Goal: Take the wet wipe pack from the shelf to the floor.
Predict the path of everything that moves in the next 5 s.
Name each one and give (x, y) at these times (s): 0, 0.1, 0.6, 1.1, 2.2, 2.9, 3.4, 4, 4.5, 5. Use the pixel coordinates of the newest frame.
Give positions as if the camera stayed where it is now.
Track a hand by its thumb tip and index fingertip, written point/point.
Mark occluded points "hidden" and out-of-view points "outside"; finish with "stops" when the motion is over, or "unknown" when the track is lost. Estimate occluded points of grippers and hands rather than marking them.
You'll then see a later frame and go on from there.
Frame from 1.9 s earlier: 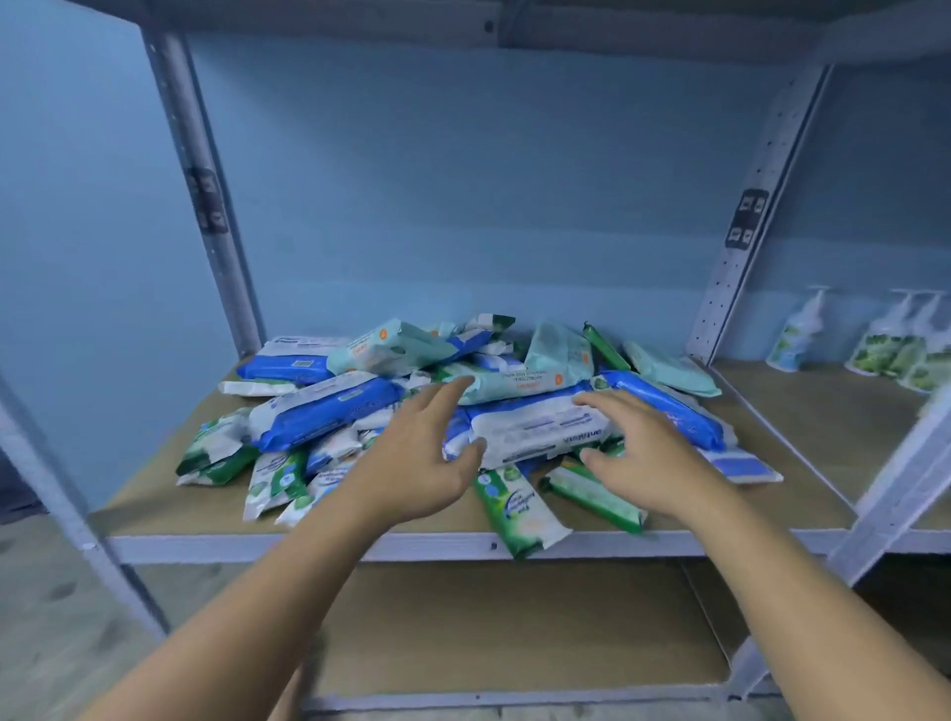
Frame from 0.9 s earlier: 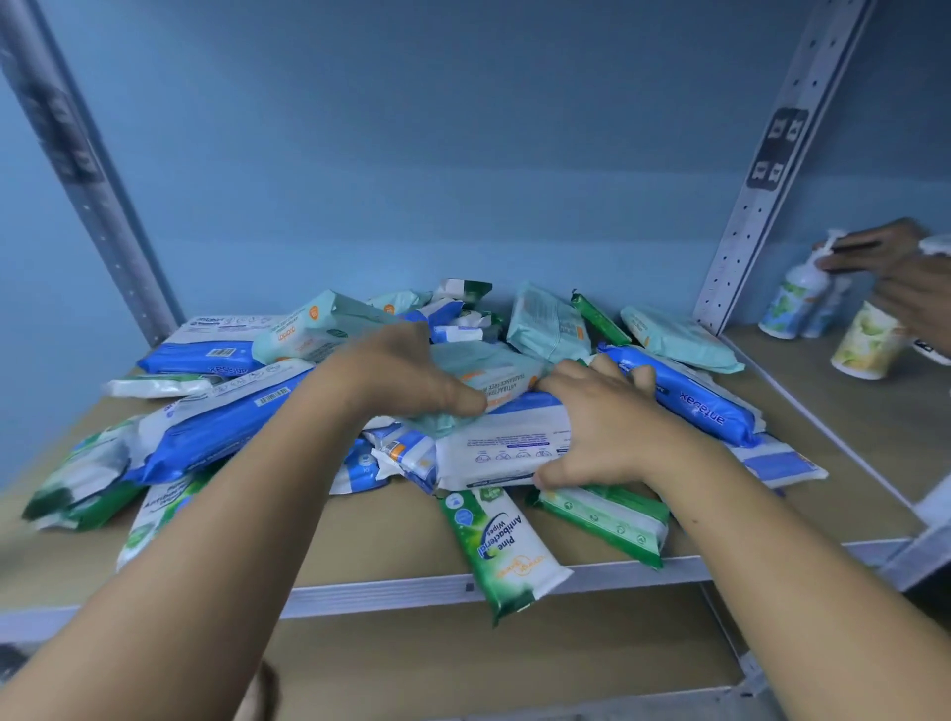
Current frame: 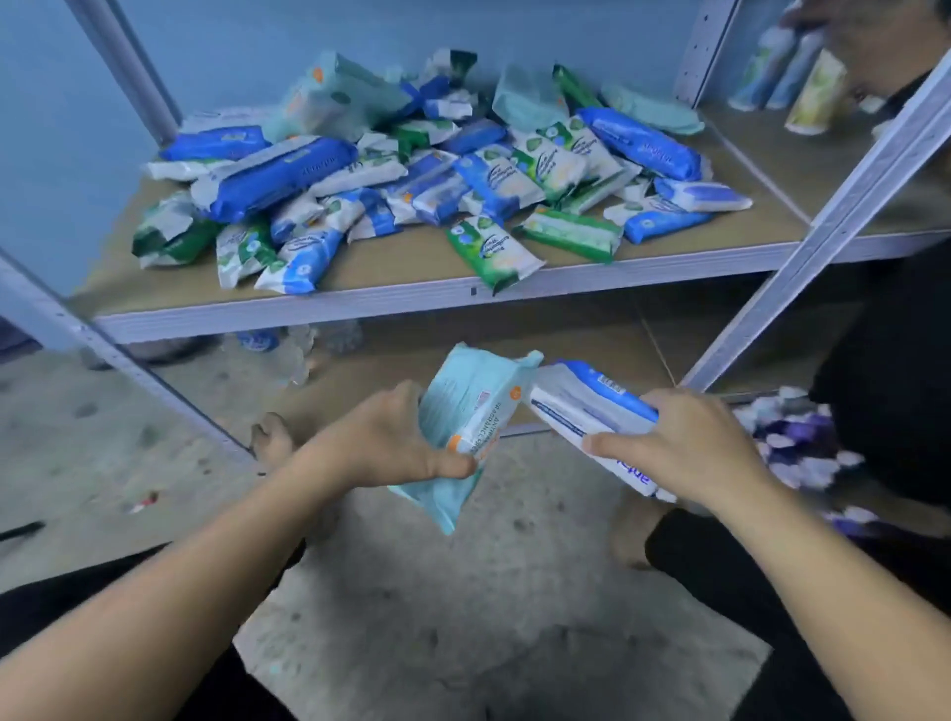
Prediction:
large teal wipe pack: (464, 424) (459, 457) (452, 508) (455, 513) (440, 511) stops
large blue and white wipe pack: (597, 421) (570, 452) (525, 492) (525, 511) (535, 491) stops
small blue and white wipe pack: (302, 260) (302, 260) (302, 260) (302, 260) (314, 235) (468, 300) (497, 453) (495, 485) (498, 478) (498, 478)
small green and white wipe pack: (495, 253) (495, 253) (495, 253) (495, 253) (446, 241) (558, 258) (569, 467) (539, 509) (548, 502) (548, 502)
left hand: (475, 464)/(432, 422) (475, 490)/(429, 456) (462, 531)/(425, 512) (463, 496)/(428, 479) (342, 256)/(306, 253) (460, 348)/(467, 287) (500, 493)/(487, 439) (497, 523)/(479, 480) (491, 435)/(494, 411) (504, 257)/(506, 225)
right hand: (586, 438)/(637, 443) (557, 463)/(604, 479) (517, 519)/(550, 512) (532, 498)/(544, 455) (441, 258)/(480, 248) (542, 284)/(577, 282) (553, 481)/(578, 488) (530, 525)/(557, 513) (547, 408)/(559, 398) (615, 213)/(604, 202)

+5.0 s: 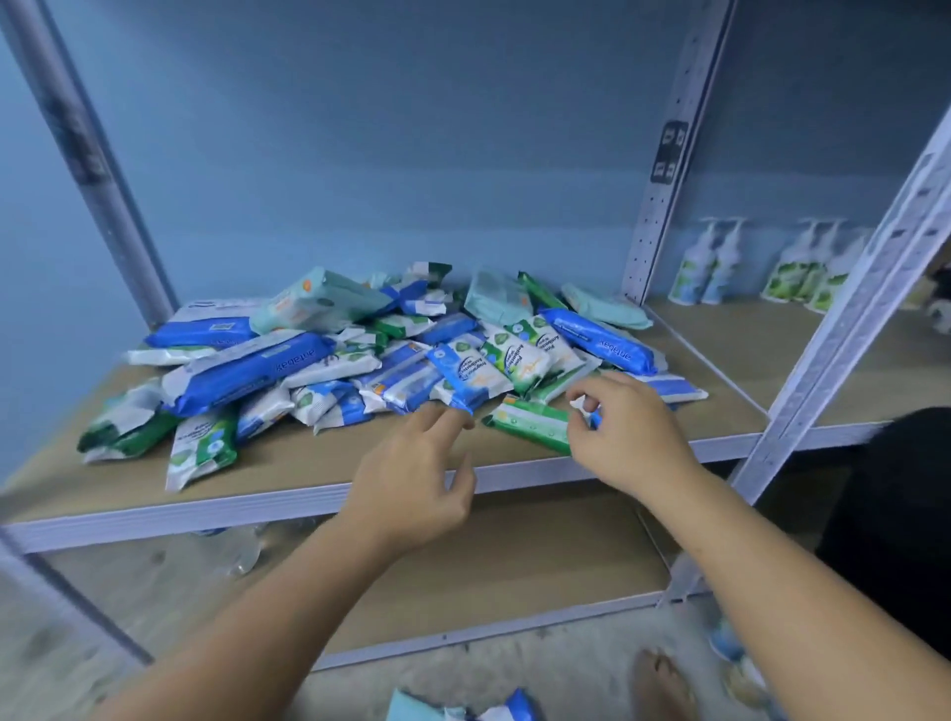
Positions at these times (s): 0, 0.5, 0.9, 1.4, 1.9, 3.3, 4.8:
bunch of small blue wipe packs: (412, 387) (420, 378) (412, 395) (435, 357) (464, 357) (489, 393) (503, 671)
bunch of small green wipe packs: (530, 424) (516, 413) (511, 390) (516, 351) (532, 360) (574, 425) (571, 708)
left hand: (468, 461)/(471, 426) (434, 393)/(405, 361) (422, 422)/(394, 400) (457, 367)/(422, 363) (508, 380)/(440, 351) (487, 430)/(456, 423) (491, 704)/(484, 662)
right hand: (578, 414)/(566, 403) (531, 439)/(543, 421) (511, 413)/(525, 389) (511, 368)/(537, 330) (547, 392)/(557, 362) (568, 447)/(609, 441) outside

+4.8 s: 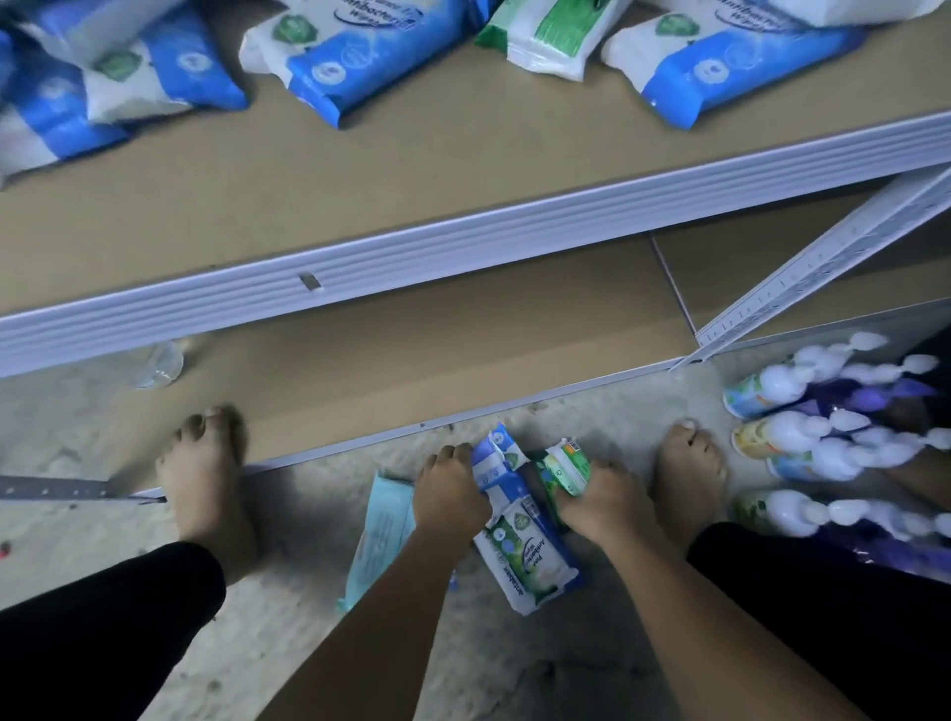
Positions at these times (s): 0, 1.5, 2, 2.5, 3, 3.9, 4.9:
bunch of small blue wipe packs: (490, 458) (452, 455) stops
bunch of small green wipe packs: (565, 468) hidden hidden hidden hidden hidden (586, 470)
bunch of small blue and green wipe packs: (371, 42) (371, 42) (409, 19) outside outside outside (481, 512)
bunch of small blue wipe packs: outside outside outside outside (754, 6) (776, 38) (595, 597)
left hand: (478, 492)/(468, 450) outside/(572, 0) (410, 15)/outside outside/(311, 13) (611, 23)/outside (436, 50)/(309, 62) (477, 573)/(454, 515)
right hand: (571, 483)/(593, 475) (916, 80)/outside (900, 19)/outside (902, 52)/outside (806, 78)/outside (713, 126)/(829, 110) (588, 646)/(624, 635)

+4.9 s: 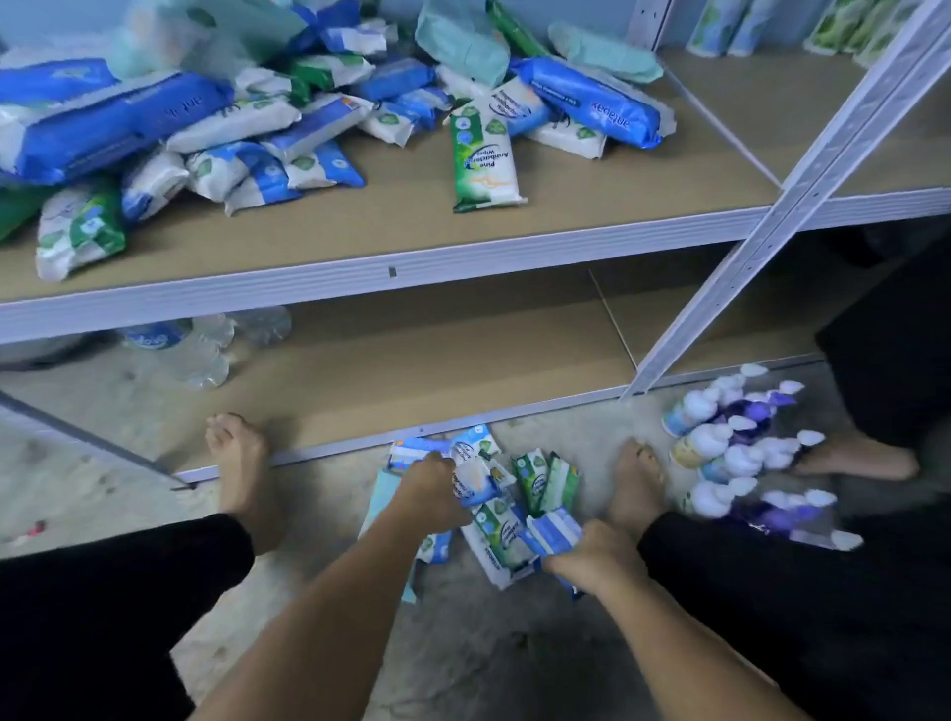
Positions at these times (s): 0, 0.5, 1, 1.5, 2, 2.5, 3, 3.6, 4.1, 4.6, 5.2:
bunch of small blue and green wipe packs: (470, 479) (461, 479) (450, 468) (442, 469) stops
bunch of small blue wipe packs: (554, 532) (540, 486) (520, 464) (513, 452) stops
bunch of small green and blue wipe packs: (233, 123) (233, 123) (233, 123) (233, 123) (233, 123) (261, 109) (274, 123) (229, 90) (181, 129) (238, 157) (305, 207)
bunch of small green and blue wipe packs: (484, 155) (484, 155) (484, 155) (484, 155) (484, 155) (470, 164) (421, 187) (417, 159) (334, 166) (406, 187) (456, 192)
left hand: (466, 516)/(449, 480) (473, 499)/(449, 474) (441, 493)/(432, 449) (448, 458)/(445, 421) (353, 254)/(363, 215) (252, 142)/(228, 70) (258, 145)/(255, 112) (264, 104)/(202, 80) (209, 145)/(135, 124) (273, 186)/(221, 148) (313, 260)/(324, 169)
right hand: (548, 564)/(576, 562) (536, 508)/(558, 495) (513, 492)/(544, 460) (508, 449)/(523, 420) (445, 231)/(445, 199) (439, 170)/(481, 137) (396, 188)/(424, 146) (373, 152)/(411, 107) (347, 164)/(292, 90) (360, 192)/(394, 147) (428, 192)/(461, 188)

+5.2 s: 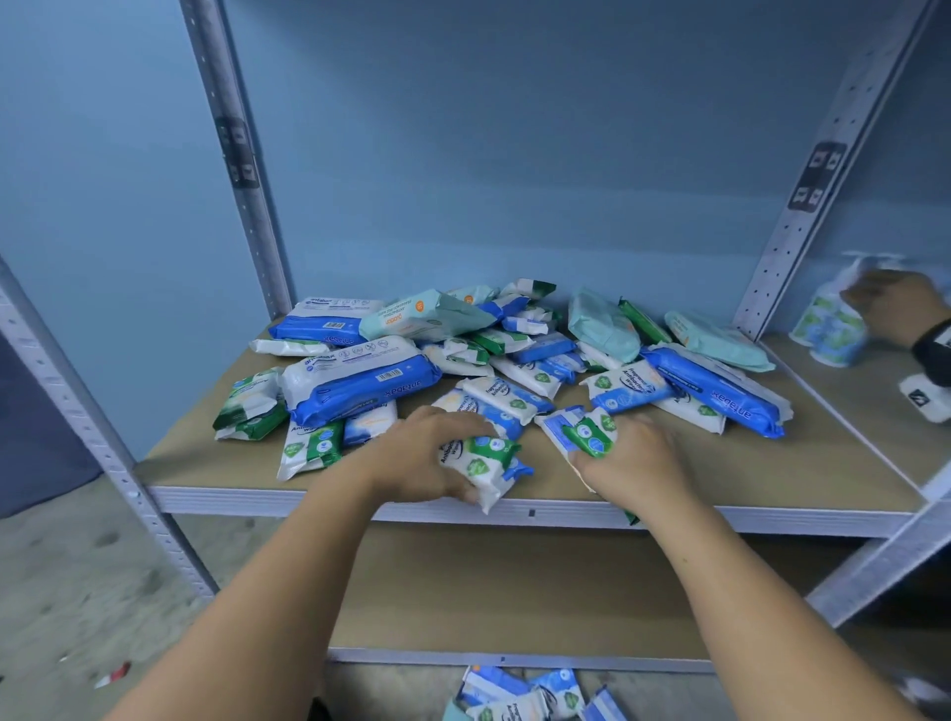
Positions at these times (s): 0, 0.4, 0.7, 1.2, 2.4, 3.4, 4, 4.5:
bunch of small green and blue wipe packs: (484, 462) (486, 461) (493, 497) outside outside outside hidden hidden
bunch of small green and blue wipe packs: (582, 436) (577, 440) (587, 474) (581, 719) outside hidden hidden hidden
left hand: (475, 498)/(496, 425) (491, 499)/(481, 419) (507, 531)/(475, 460) outside/(461, 711) outside (321, 647)/(320, 558) (348, 446)/(327, 445) (306, 482)/(290, 451)
right hand: (572, 451)/(600, 450) (561, 465)/(601, 457) (579, 506)/(618, 508) outside outside (443, 628)/(456, 592) (447, 433)/(481, 400) (466, 427)/(496, 406)

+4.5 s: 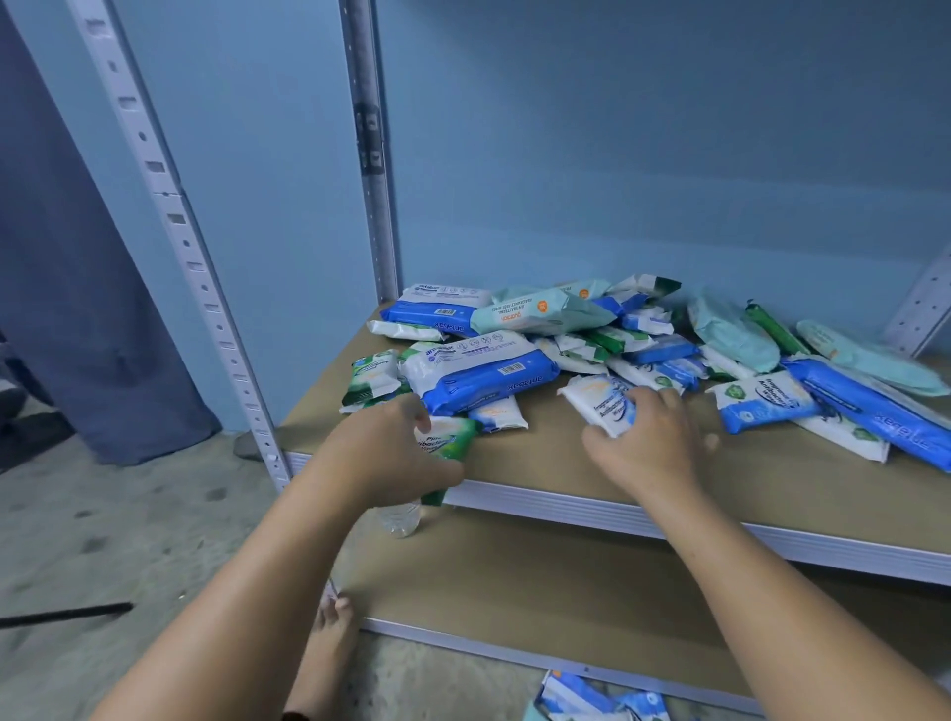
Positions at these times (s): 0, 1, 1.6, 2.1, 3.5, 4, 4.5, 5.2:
bunch of small green and blue wipe packs: (446, 443) (534, 410) (566, 439) (581, 418) outside outside outside outside
bunch of small blue and white wipe packs: (600, 403) (623, 410) (639, 415) (652, 407) outside outside outside outside
left hand: (446, 465)/(426, 433) (536, 427)/(516, 384) (560, 470)/(567, 404) (568, 446)/(570, 379) outside outside outside outside/(467, 683)
right hand: (594, 426)/(623, 407) (624, 434)/(649, 400) (635, 442)/(658, 415) (637, 430)/(693, 406) outside outside outside outside

